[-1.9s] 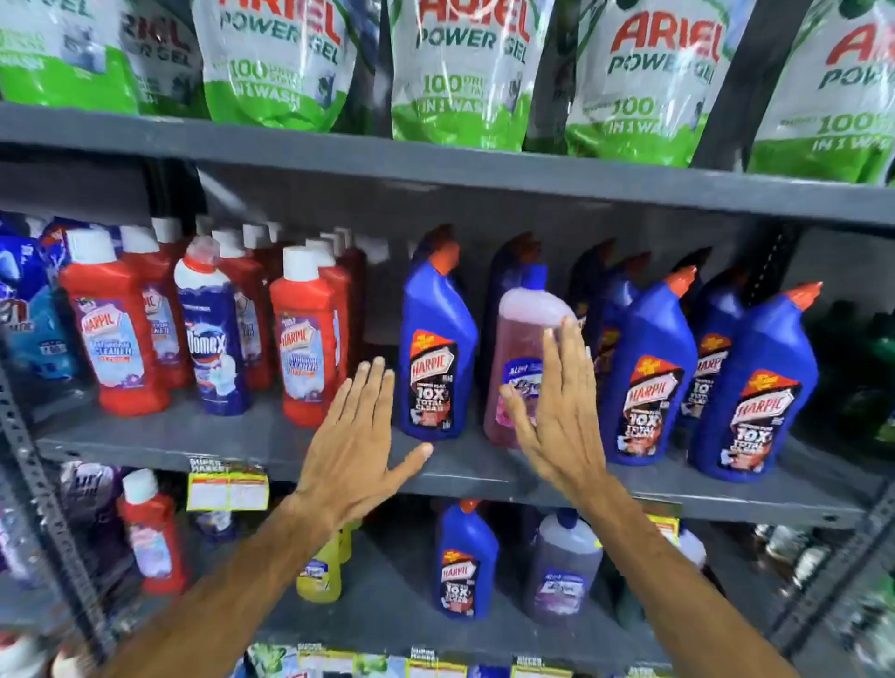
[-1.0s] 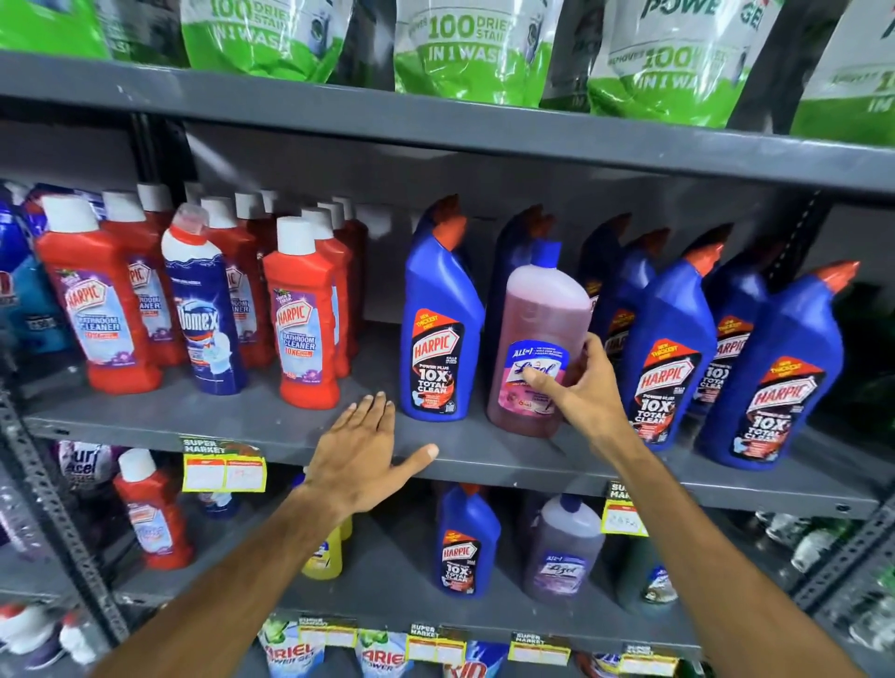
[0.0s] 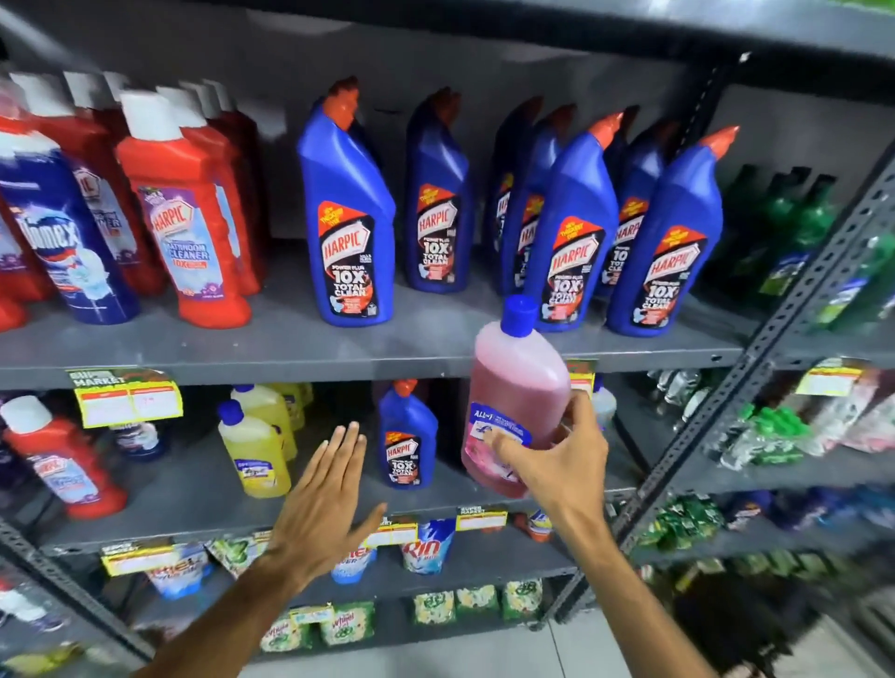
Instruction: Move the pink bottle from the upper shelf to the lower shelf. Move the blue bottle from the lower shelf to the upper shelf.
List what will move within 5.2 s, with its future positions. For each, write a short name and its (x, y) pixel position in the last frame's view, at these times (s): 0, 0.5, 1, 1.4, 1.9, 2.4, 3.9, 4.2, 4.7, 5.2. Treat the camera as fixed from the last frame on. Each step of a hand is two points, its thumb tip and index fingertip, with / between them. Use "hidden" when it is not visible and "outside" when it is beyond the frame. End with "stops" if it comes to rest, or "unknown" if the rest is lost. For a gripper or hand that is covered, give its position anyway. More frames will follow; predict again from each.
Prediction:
pink Lizol bottle: (515, 403) (470, 447) (455, 436) (455, 429) (450, 423) stops
blue Harpic bottle: (406, 438) (406, 438) (406, 438) (406, 438) (406, 438) (397, 441) (444, 241) (437, 242) (443, 244) (451, 245)
left hand: (383, 502)/(356, 441) (387, 508)/(356, 461) (381, 515)/(347, 467) (383, 513)/(349, 467) (382, 513)/(350, 470) (380, 512)/(349, 467) (360, 351)/(301, 303) stops
right hand: (489, 440)/(539, 407) (448, 470)/(492, 464) (436, 461)/(474, 454) (434, 453)/(475, 447) (397, 420)/(414, 390) (390, 436)/(407, 417) (424, 202)/(442, 170) (414, 220)/(443, 169) (430, 314)/(451, 276) (437, 312)/(458, 275)

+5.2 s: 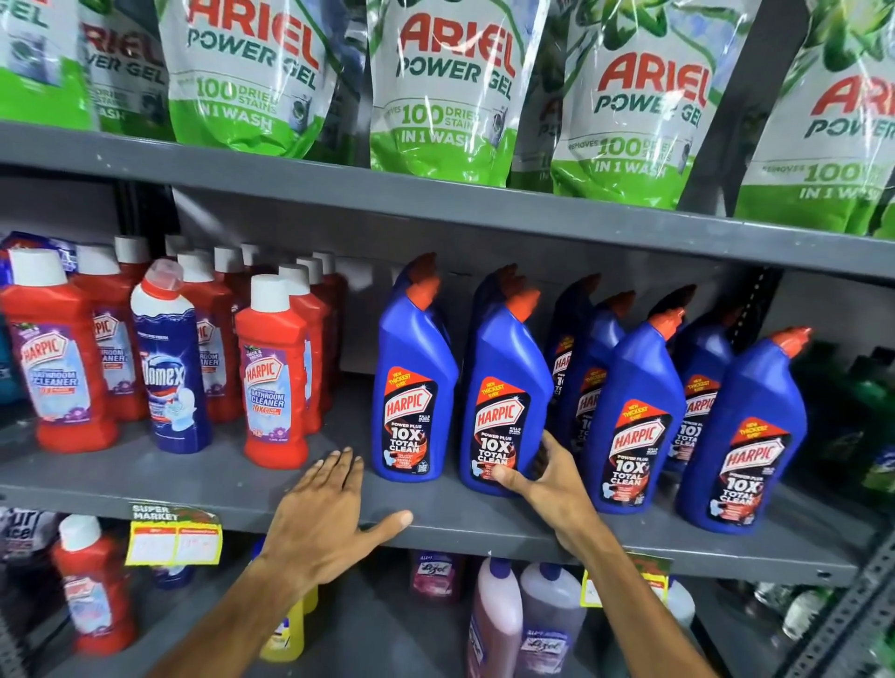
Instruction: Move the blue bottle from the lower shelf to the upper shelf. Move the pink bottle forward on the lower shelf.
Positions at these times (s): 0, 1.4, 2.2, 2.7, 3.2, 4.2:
pink Lizol bottle: (495, 619) (495, 619) (460, 608) (434, 596) stops
left hand: (405, 515)/(354, 450) outside/(361, 638) outside/(350, 660) outside/(352, 644) outside/(353, 646) outside/(278, 659)
right hand: (488, 476)/(512, 435) (497, 661)/(516, 628) (440, 661)/(475, 639) (428, 649)/(445, 612) (433, 654)/(448, 612) (380, 657)/(398, 640)

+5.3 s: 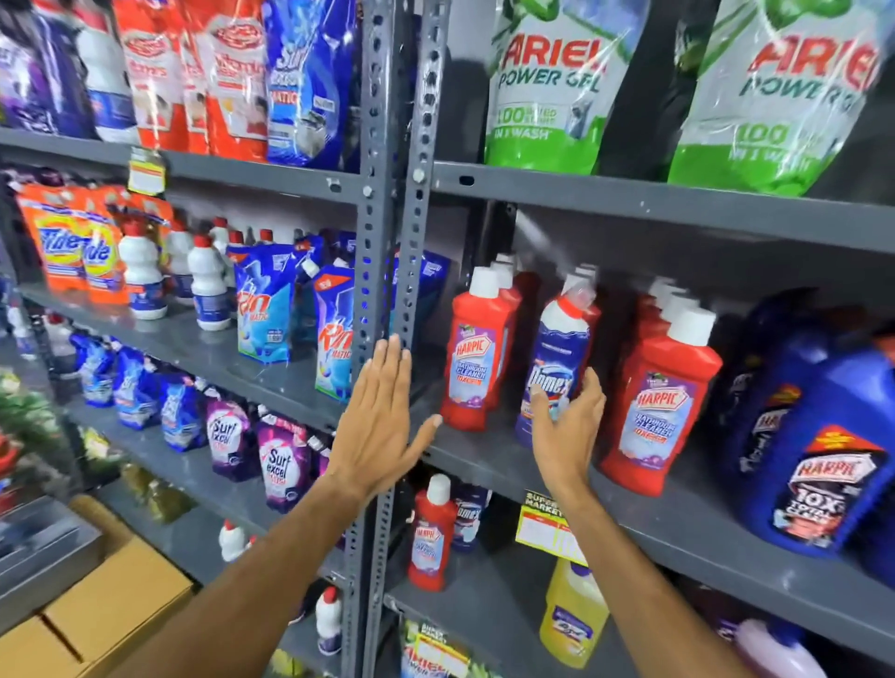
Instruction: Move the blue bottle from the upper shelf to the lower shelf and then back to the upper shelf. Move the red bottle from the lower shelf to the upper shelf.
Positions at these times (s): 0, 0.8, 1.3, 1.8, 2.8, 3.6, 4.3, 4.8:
dark blue Domex bottle: (555, 363) (554, 369) (514, 421) (476, 554) (500, 529) (499, 543) stops
red Harpic bottle: (431, 535) (431, 535) (431, 535) (431, 535) (431, 535) (431, 535) (453, 568) (518, 474)
left hand: (434, 412)/(400, 352) (439, 397)/(404, 339) (441, 534)/(416, 466) (430, 634)/(404, 571) (433, 634)/(405, 588) (439, 637)/(406, 586) (438, 631)/(407, 569) (466, 523)/(427, 447)
right hand: (535, 392)/(583, 373) (533, 391)/(569, 377) (488, 445)/(529, 418) (456, 581)/(491, 557) (485, 551)/(514, 538) (427, 563)/(455, 537) (443, 597)/(455, 568) (499, 511)/(518, 483)

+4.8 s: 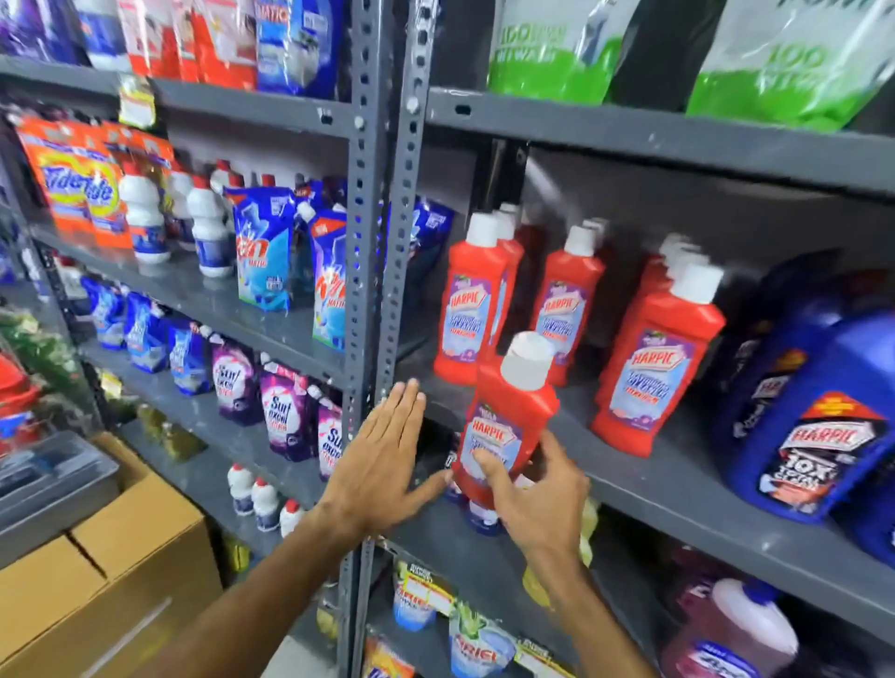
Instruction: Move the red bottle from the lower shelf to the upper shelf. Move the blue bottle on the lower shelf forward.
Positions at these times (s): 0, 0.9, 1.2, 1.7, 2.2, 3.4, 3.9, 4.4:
dark blue Domex bottle: (484, 519) (484, 519) (484, 519) (484, 519) (484, 519) (495, 477) (445, 473) (442, 468)
red Harpic bottle: (503, 424) (537, 329) (535, 328) (539, 328) (464, 361) stops
left hand: (450, 468)/(416, 395) (483, 423)/(437, 371) (483, 423)/(437, 372) (483, 422)/(436, 371) (474, 436)/(432, 382) (436, 553)/(405, 512) stops
right hand: (481, 458)/(501, 432) (515, 367)/(546, 336) (512, 402)/(537, 372) (515, 398)/(541, 369) (521, 408)/(562, 369) (476, 513)/(496, 498) (427, 514)/(446, 498) (425, 504)/(449, 487)

